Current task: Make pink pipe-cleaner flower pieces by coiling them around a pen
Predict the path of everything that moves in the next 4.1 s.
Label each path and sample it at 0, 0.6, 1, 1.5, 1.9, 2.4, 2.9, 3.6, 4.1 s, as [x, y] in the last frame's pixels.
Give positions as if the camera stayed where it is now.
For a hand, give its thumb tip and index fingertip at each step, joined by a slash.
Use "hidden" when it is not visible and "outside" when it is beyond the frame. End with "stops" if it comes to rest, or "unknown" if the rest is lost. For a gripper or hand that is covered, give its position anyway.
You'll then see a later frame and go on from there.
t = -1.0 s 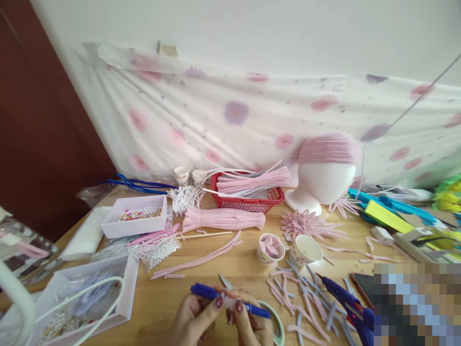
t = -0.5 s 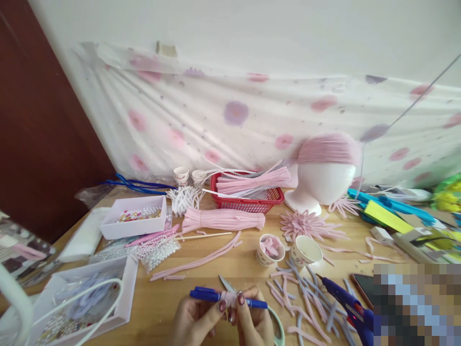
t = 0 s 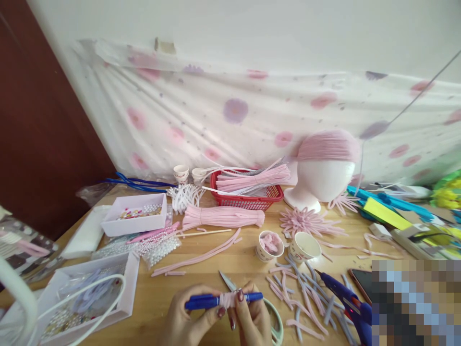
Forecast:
blue pen: [224, 301] [217, 298] [218, 304] [221, 299] [224, 288] [224, 290] [224, 293] [223, 293] [223, 297]
coiled pink pipe cleaner pieces: [228, 301] [223, 295] [223, 304] [226, 300] [227, 289] [227, 293] [228, 294] [224, 293] [226, 298]
left hand: [221, 303]/[218, 299] [217, 301]/[213, 306] [219, 307]/[213, 298] [222, 305]/[213, 296] [223, 293]/[213, 285] [227, 298]/[219, 287] [228, 303]/[227, 289] [226, 302]/[228, 288] [228, 304]/[231, 297]
right hand: [240, 291]/[236, 300] [234, 302]/[227, 315] [234, 307]/[225, 329] [237, 296]/[229, 328] [239, 285]/[234, 313] [239, 288]/[234, 313] [239, 290]/[233, 315] [231, 304]/[225, 327] [235, 302]/[223, 293]

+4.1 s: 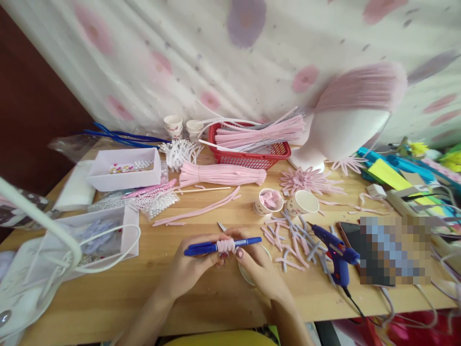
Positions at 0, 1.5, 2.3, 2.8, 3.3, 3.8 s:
blue pen: [223, 246] [238, 247] [199, 215] stops
coiled pink pipe cleaner pieces: [225, 246] [237, 246] [230, 256] [224, 265] [228, 262] [223, 260]
left hand: [227, 251]/[230, 245] [216, 244]/[215, 241] [217, 270]/[227, 235] [218, 270]/[228, 265] [220, 265]/[228, 271] [219, 259]/[223, 261]
right hand: [234, 249]/[222, 241] [224, 251]/[227, 243] [227, 266]/[227, 268] [228, 274]/[216, 273] [243, 247]/[233, 252] [222, 274]/[224, 275]

